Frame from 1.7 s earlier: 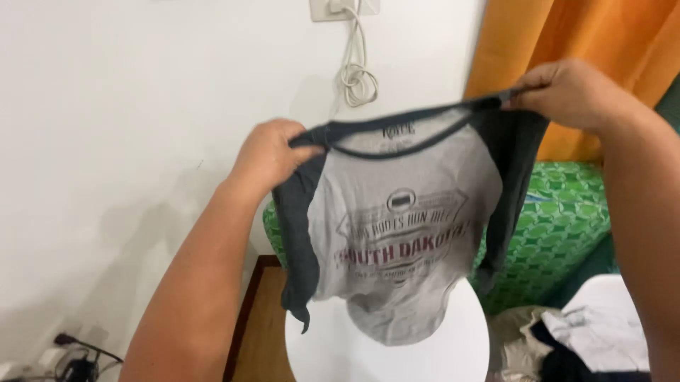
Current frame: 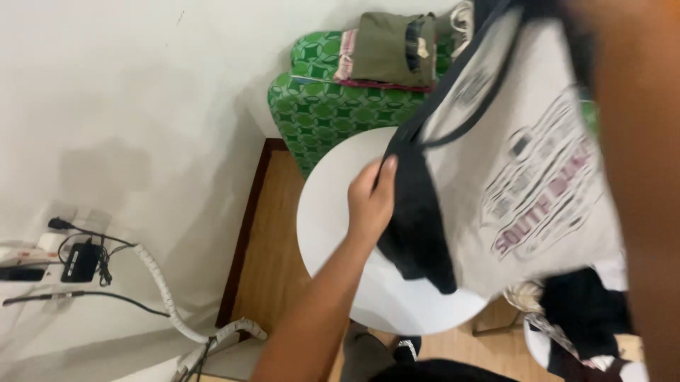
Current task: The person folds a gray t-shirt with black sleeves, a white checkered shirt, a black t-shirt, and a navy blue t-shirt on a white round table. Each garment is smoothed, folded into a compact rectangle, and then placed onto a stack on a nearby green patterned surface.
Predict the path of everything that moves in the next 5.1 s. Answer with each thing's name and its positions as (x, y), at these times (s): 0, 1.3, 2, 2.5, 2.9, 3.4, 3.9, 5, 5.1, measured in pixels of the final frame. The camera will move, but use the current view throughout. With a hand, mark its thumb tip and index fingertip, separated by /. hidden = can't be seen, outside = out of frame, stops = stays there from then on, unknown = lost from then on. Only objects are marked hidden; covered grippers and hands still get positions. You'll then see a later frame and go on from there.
gray t-shirt with black sleeves: (515, 180) (417, 234) (424, 234) (426, 236) (425, 231) (415, 236) (408, 249) stops
left hand: (392, 163)/(391, 159) (409, 196)/(413, 189) (411, 200)/(412, 182) (397, 204)/(400, 189) (388, 194)/(384, 172) (359, 258)/(349, 231) (356, 223)/(358, 212) (349, 207)/(347, 204) (349, 204)/(346, 201)
right hand: (523, 3)/(515, 0) (430, 175)/(434, 172) (472, 198)/(492, 188) (490, 208)/(508, 195) (474, 203)/(495, 187) (390, 286)/(392, 258) (392, 235)/(392, 225) (387, 210)/(388, 207) (388, 210)/(391, 209)

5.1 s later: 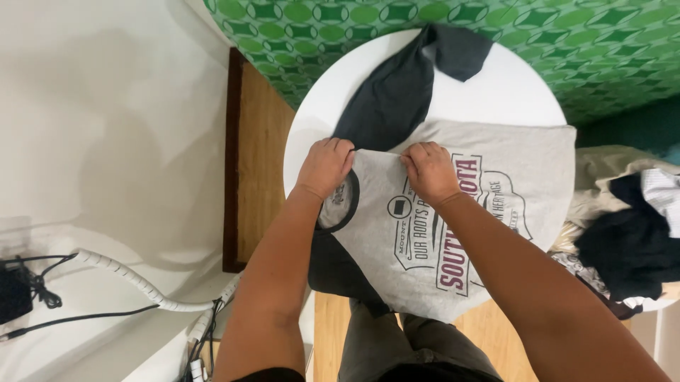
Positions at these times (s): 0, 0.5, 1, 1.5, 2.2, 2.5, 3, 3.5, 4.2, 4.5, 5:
gray t-shirt with black sleeves: (430, 210) (434, 215) (441, 224) (432, 223) (443, 156) outside (455, 85) (435, 139) (413, 144) (414, 142) (419, 152)
left hand: (352, 154)/(348, 150) (351, 152)/(357, 143) (399, 164)/(390, 151) (376, 163)/(371, 157) (335, 58)/(336, 43) outside (319, 161)/(337, 142) (351, 207)/(362, 189) (358, 209)/(347, 180) (401, 201)/(406, 181) (407, 205)/(401, 174)
right hand: (404, 159)/(407, 158) (418, 157)/(419, 152) (426, 162)/(430, 158) (446, 181)/(453, 174) (533, 96)/(533, 96) outside (514, 160)/(518, 155) (470, 213)/(471, 201) (525, 159)/(520, 166) (525, 151)/(522, 160) (554, 212)/(559, 206)

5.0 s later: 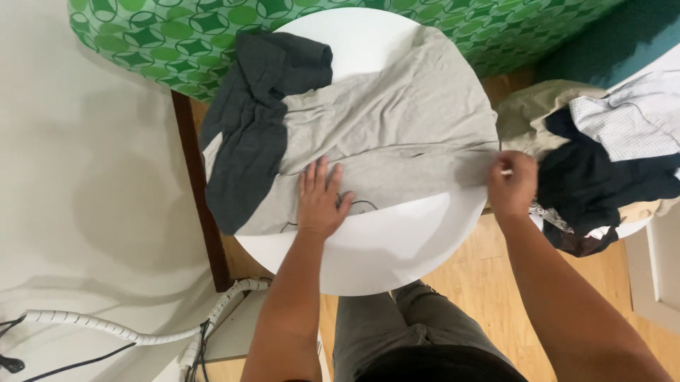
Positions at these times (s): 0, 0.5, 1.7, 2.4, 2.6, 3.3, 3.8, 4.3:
gray t-shirt with black sleeves: (351, 138) (346, 134) (353, 131) (352, 147) (350, 149) (353, 153) (344, 167) (350, 168)
left hand: (352, 193)/(339, 164) (370, 181)/(367, 158) (389, 150)/(380, 130) (380, 216)/(351, 191) (343, 204)/(327, 186) (328, 215)/(297, 189) (300, 193)/(291, 178) (316, 175)/(320, 168)
right hand: (498, 165)/(501, 158) (453, 157)/(455, 150) (509, 127)/(516, 118) (445, 210)/(459, 174) (419, 213)/(429, 174) (422, 215)/(433, 175) (319, 128)/(320, 120) (294, 89)/(304, 82)

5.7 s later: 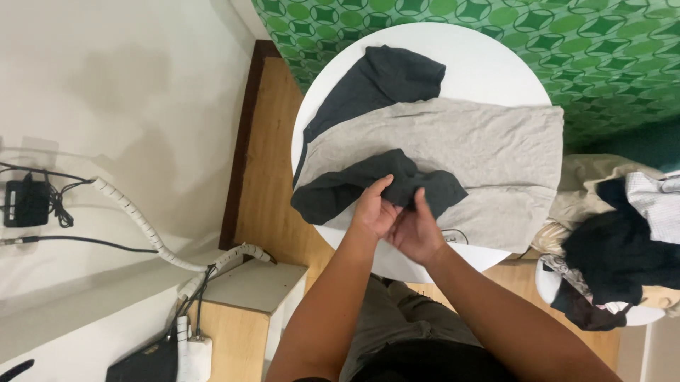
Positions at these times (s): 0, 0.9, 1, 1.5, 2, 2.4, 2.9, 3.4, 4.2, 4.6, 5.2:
gray t-shirt with black sleeves: (425, 159) (424, 159) (425, 159) (426, 160) (422, 159) (422, 159) (424, 159) (427, 160) (423, 148) (427, 134) (428, 143)
left hand: (388, 177)/(395, 173) (320, 182)/(331, 180) (318, 184)/(328, 180) (325, 197)/(331, 194) (314, 213)/(315, 213) (292, 216)/(272, 212) (362, 176)/(355, 175) (362, 179)/(359, 169) (390, 177)/(376, 149) (385, 165)/(368, 136) (394, 182)/(377, 153)
right hand: (417, 189)/(381, 199) (485, 200)/(479, 195) (491, 199)/(488, 193) (487, 208)/(483, 203) (485, 212)/(484, 205) (483, 215)/(487, 205) (487, 198)/(489, 200) (490, 197)/(500, 190) (427, 177)/(446, 146) (432, 164)/(456, 132) (445, 186)/(470, 157)

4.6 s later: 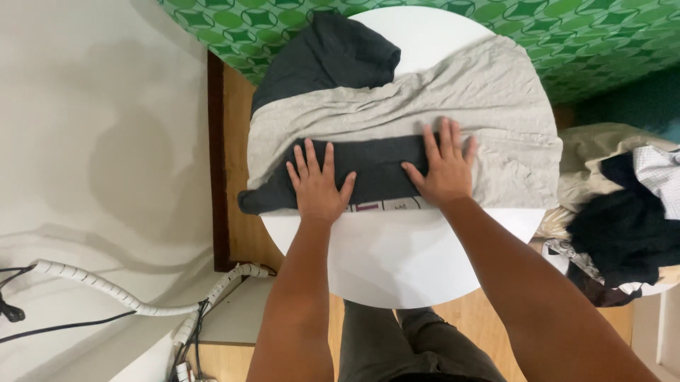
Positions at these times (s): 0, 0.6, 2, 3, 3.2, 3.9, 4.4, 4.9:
gray t-shirt with black sleeves: (395, 133) (398, 141) (382, 157) (376, 153) (374, 157) (370, 176) (379, 181) (391, 182)
left hand: (353, 173)/(329, 143) (364, 192)/(342, 161) (345, 110)/(343, 105) (276, 104)/(273, 99) (271, 100)/(265, 97) (253, 162)/(246, 151) (251, 197)/(246, 179) (427, 191)/(427, 181)
right hand: (405, 166)/(428, 125) (423, 187)/(448, 151) (401, 35)/(403, 19) (363, 79)/(356, 41) (361, 90)/(380, 80) (384, 157)/(382, 149) (376, 212)/(369, 197) (453, 173)/(445, 159)

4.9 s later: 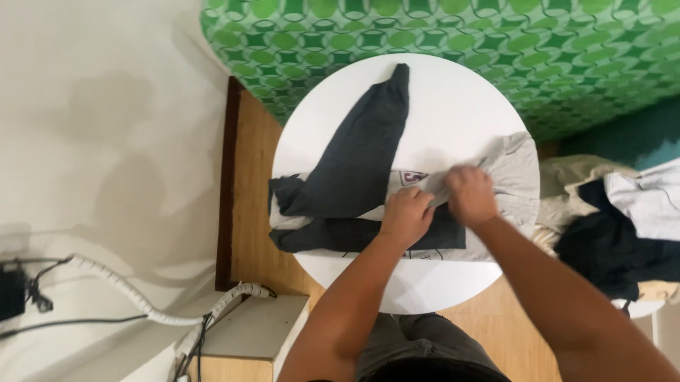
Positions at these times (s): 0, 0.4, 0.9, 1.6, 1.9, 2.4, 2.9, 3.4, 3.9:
gray t-shirt with black sleeves: (398, 202) (397, 208) (399, 211) (393, 207) (389, 210) (395, 215) (399, 214) (411, 214) (400, 210)
left hand: (431, 209)/(431, 200) (450, 199)/(446, 191) (439, 236)/(444, 230) (487, 206)/(490, 200) (484, 208)/(487, 201) (504, 194)/(499, 189) (547, 195)/(542, 189) (495, 202)/(495, 190) (371, 128)/(366, 118)
right hand: (453, 193)/(445, 181) (505, 169)/(499, 158) (516, 239)/(524, 233) (539, 178)/(551, 175) (551, 210)/(548, 211) (535, 195)/(537, 186) (608, 194)/(595, 189) (554, 202)/(565, 188) (391, 132)/(388, 122)

